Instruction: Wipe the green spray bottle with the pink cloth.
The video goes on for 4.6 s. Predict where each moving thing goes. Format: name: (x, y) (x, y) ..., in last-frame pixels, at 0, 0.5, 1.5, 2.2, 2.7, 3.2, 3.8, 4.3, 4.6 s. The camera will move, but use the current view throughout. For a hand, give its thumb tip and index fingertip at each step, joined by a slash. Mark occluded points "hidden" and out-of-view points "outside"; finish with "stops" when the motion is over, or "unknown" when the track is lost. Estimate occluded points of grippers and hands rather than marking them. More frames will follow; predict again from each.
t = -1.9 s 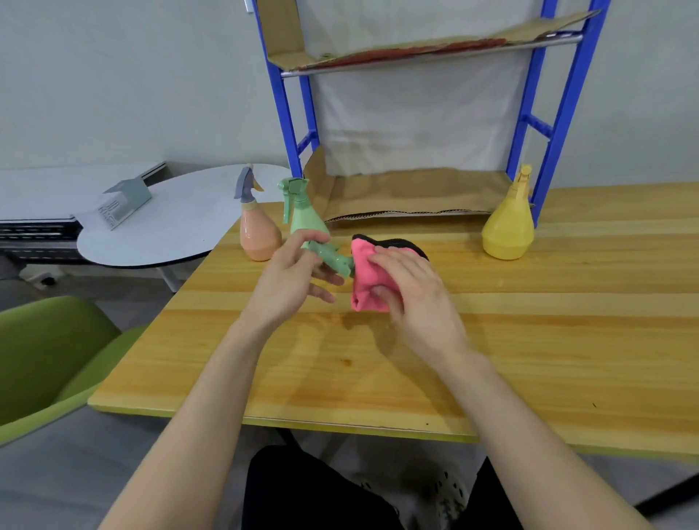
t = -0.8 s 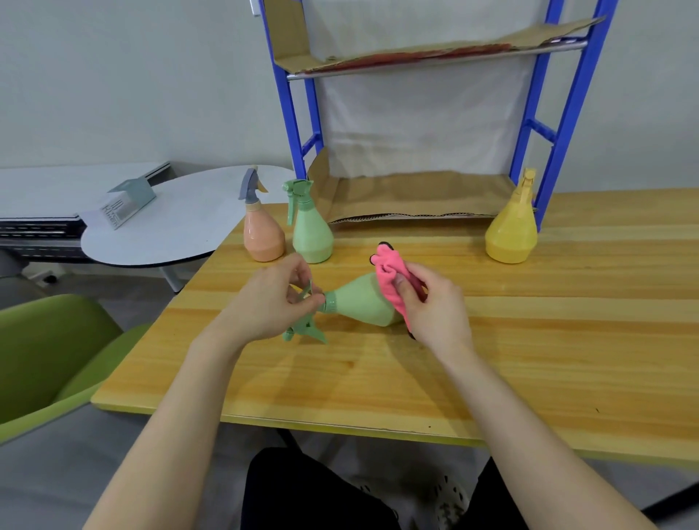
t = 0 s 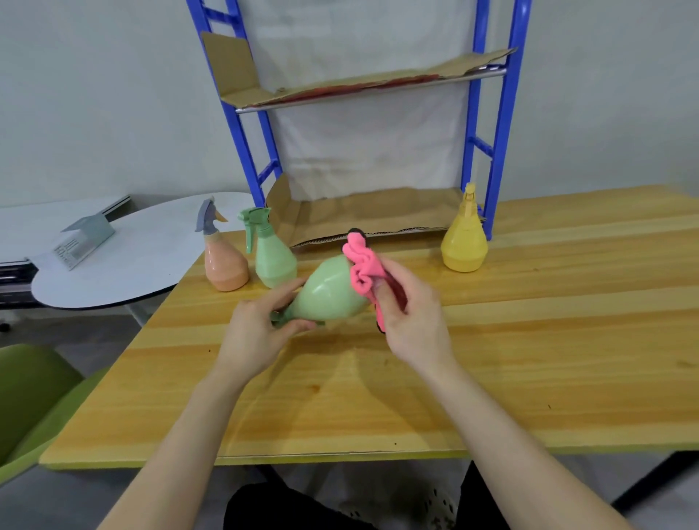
green spray bottle: (325, 293) (326, 267) (357, 303) (367, 301) (373, 301) (377, 304) (368, 305) (371, 307) (361, 306)
pink cloth with black trim: (367, 273) (375, 329) (411, 320) (440, 217) (396, 252) (401, 241) (383, 247) (374, 249) (386, 281)
left hand: (318, 325)/(310, 276) (318, 300)/(302, 256) (327, 278)/(320, 244) (337, 260)/(342, 252) (361, 261)/(363, 259) (362, 262)/(367, 259) (349, 264)/(355, 262) (343, 271)/(343, 273) (328, 279)/(323, 281)
right hand: (377, 284)/(358, 256) (383, 300)/(369, 299) (406, 322)/(421, 319) (452, 199)/(452, 200) (377, 248)/(382, 232) (390, 235)/(383, 230) (368, 256)/(373, 229) (363, 251)/(360, 231) (382, 263)/(379, 260)

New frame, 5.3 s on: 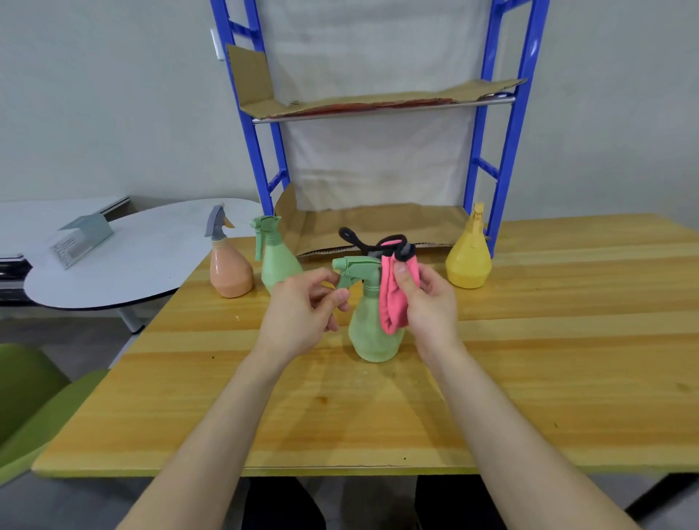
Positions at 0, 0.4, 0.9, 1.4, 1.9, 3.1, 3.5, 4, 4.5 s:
green spray bottle: (371, 318) (377, 319) (363, 319) (371, 317) (365, 322) (366, 312) (406, 255) (414, 254) (403, 253)
pink cloth with black trim: (394, 284) (410, 274) (387, 300) (423, 329) (449, 287) (448, 276) (434, 327) (439, 324) (344, 319)
left hand: (342, 289)/(340, 289) (351, 292)/(341, 297) (353, 293)/(340, 301) (327, 272)/(365, 238) (365, 278)/(362, 268) (367, 265)/(355, 262) (408, 208)/(395, 209) (416, 218)/(392, 207) (274, 206)/(255, 198)
right hand: (395, 264)/(391, 267) (404, 244)/(401, 259) (381, 289)/(381, 288) (432, 337)/(426, 338) (463, 273)/(452, 265) (450, 289)/(448, 278) (429, 335)/(434, 308) (437, 330)/(435, 321) (340, 331)/(344, 313)

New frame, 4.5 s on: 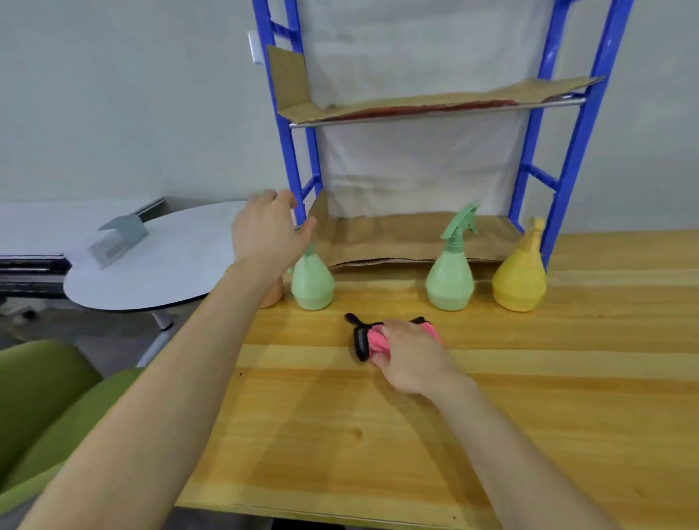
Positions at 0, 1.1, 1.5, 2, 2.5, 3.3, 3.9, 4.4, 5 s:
green spray bottle: (311, 273) (373, 355) (374, 354) (371, 353) (386, 350) (344, 333) (377, 350) (338, 334) (334, 332)
pink cloth with black trim: (379, 339) (399, 337) (395, 327) (383, 331) (436, 310) (372, 346) (441, 351) (385, 328) (382, 326)
left hand: (310, 215)/(290, 206) (327, 351)/(328, 333) (323, 351)/(324, 331) (324, 340)/(321, 323) (325, 336)/(324, 320) (326, 340)/(324, 326) (316, 339)/(317, 325) (322, 331)/(317, 336) (325, 323)/(316, 327)
right hand: (376, 352)/(379, 332) (392, 351)/(394, 312) (393, 329)/(389, 331) (379, 336)/(370, 324) (448, 296)/(443, 300) (367, 347)/(360, 323) (448, 332)/(437, 332) (378, 343)/(368, 326) (375, 342)/(366, 330)

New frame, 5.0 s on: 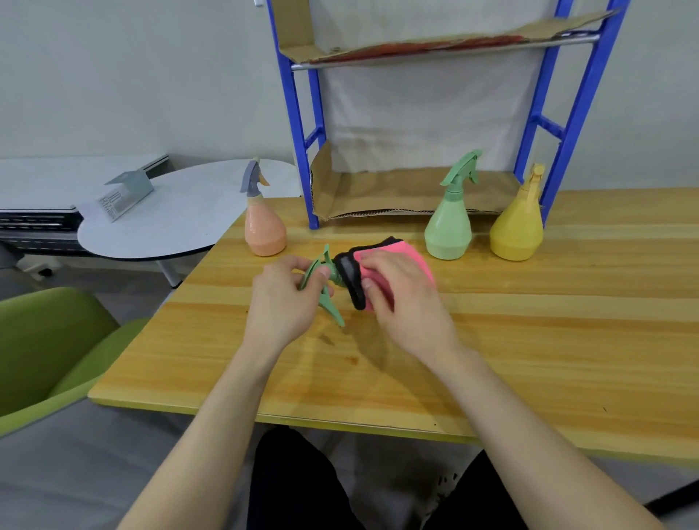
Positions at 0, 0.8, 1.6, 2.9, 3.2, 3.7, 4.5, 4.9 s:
green spray bottle: (334, 274) (376, 317) (375, 310) (380, 286) (382, 288) stops
pink cloth with black trim: (379, 266) (400, 291) (399, 288) (404, 277) (406, 271) (397, 281) (433, 308) (425, 304)
left hand: (325, 261)/(317, 266) (318, 289)/(317, 281) (329, 275)/(321, 276) (338, 257)/(334, 238) (335, 278)/(337, 259) (343, 270)/(338, 270) (332, 271)/(332, 267) (378, 320)/(362, 270)
right hand: (372, 279)/(364, 269) (397, 281)/(394, 285) (406, 277)/(401, 289) (408, 269)/(401, 266) (411, 258)/(401, 267) (400, 274)/(391, 275) (443, 274)/(432, 287) (431, 279)/(423, 289)

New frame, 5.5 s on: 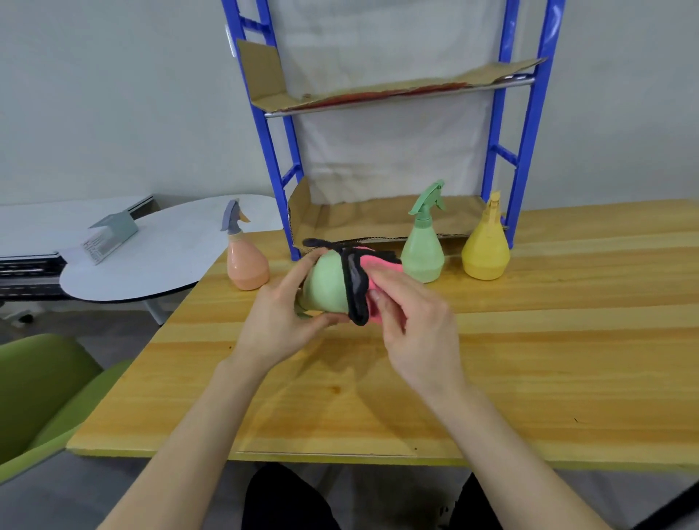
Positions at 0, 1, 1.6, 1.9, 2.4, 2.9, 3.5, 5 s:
green spray bottle: (324, 284) (327, 282) (357, 314) (365, 300) (367, 303) (374, 312) (375, 324) (379, 312)
pink cloth with black trim: (370, 281) (378, 303) (435, 327) (443, 320) (425, 250) (410, 259) (412, 261) (412, 292)
left hand: (351, 317)/(325, 251) (335, 309)/(305, 252) (365, 299)/(387, 289) (386, 340)/(407, 319) (335, 264)/(345, 270) (370, 259)/(378, 261) (375, 267)/(383, 267) (362, 258)/(360, 235)
right hand: (381, 288)/(365, 259) (390, 283)/(369, 286) (444, 324)/(432, 319) (450, 313)/(441, 311) (443, 236)/(436, 240) (404, 258)/(412, 258) (413, 236)/(408, 252) (405, 291)/(407, 270)

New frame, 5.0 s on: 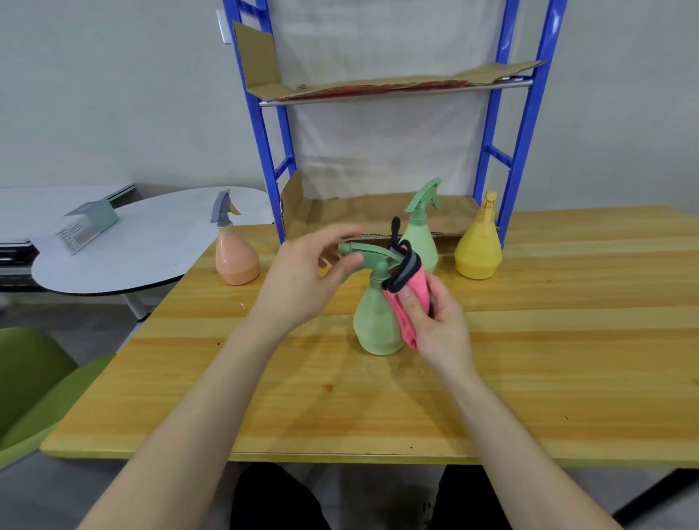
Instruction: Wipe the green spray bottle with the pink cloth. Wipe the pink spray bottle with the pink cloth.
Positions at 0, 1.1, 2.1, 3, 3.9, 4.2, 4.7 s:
green spray bottle: (376, 309) (358, 291) (352, 293) (370, 243) stops
pink spray bottle: (235, 249) (235, 249) (235, 249) (235, 249) (230, 251) (236, 250) (322, 287)
pink cloth with black trim: (408, 290) (440, 287) (380, 246) (417, 310) (313, 304) (316, 303) (413, 294)
left hand: (360, 255)/(358, 231) (366, 238)/(371, 232) (341, 247)/(345, 233) (371, 199)/(357, 196) (226, 199)/(199, 205) (222, 207)/(212, 213) (281, 260)/(274, 255)
right hand: (402, 289)/(404, 268) (439, 278)/(436, 282) (372, 230)/(378, 232) (414, 319)/(414, 324) (315, 311)/(305, 310) (312, 309)/(307, 310) (419, 275)/(415, 275)

